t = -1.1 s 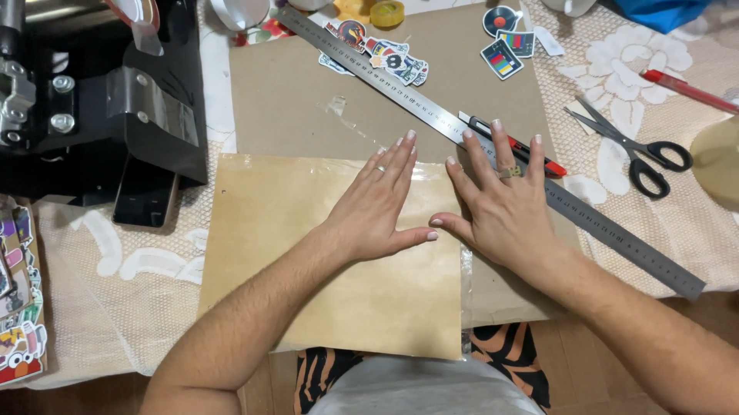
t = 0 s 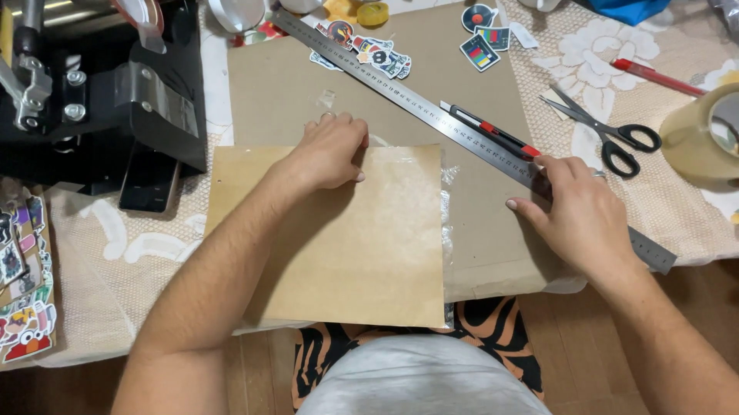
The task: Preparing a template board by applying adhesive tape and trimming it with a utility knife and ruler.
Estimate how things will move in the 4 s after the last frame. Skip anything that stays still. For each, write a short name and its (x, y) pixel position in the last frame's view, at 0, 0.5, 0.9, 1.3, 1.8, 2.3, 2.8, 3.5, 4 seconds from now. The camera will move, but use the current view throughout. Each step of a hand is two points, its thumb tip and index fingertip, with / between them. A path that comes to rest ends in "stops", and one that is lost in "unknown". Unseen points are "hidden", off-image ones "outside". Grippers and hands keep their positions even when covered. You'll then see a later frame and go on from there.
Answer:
tan tape-covered board: (328, 235) (327, 237) (347, 219) (248, 155) (272, 239) (262, 227) stops
clear tape scrap strip: (376, 139) (376, 139) (376, 139) (376, 139) (376, 139) (389, 148) (423, 164) (384, 140) (403, 156)
left hand: (363, 178)/(360, 150) (356, 178)/(363, 150) (345, 156)/(340, 144) (105, 171)/(172, 133) (296, 324)/(309, 299) (363, 198)/(362, 189) (419, 162)/(411, 161) (399, 157)/(407, 165) (393, 136)/(406, 132)
right hand: (514, 202)/(540, 162) (437, 188)/(440, 136) (442, 125)/(433, 113) (479, 74)/(498, 83) (398, 216)/(394, 209) (439, 180)/(437, 160) (443, 189)/(449, 161) (446, 173)/(451, 182) (441, 172)/(444, 176)

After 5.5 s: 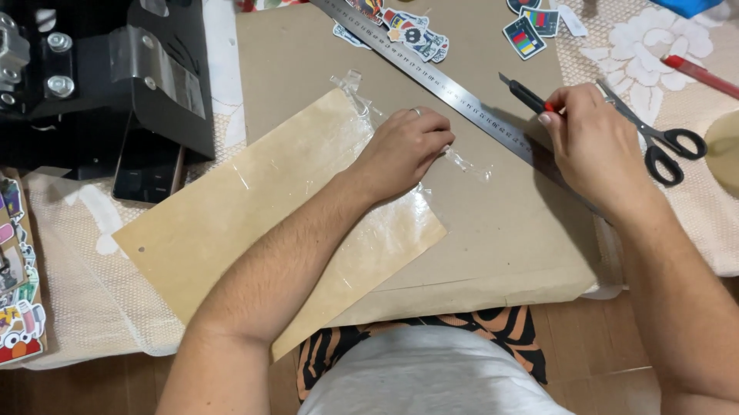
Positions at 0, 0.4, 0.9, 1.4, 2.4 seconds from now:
red and black utility knife: (543, 107) (530, 156) (531, 162) (528, 162) (565, 127)
clear tape scrap strip: (450, 154) (451, 155) (453, 154) (467, 164) (479, 149)
left hand: (442, 147)/(449, 143) (441, 145)/(450, 145) (442, 144)/(450, 146) (467, 159)/(463, 162) (474, 151)/(483, 149)
right hand: (548, 113)/(554, 111) (530, 157)/(532, 153) (523, 160)/(529, 161) (523, 162)/(526, 163) (487, 140)/(485, 140)

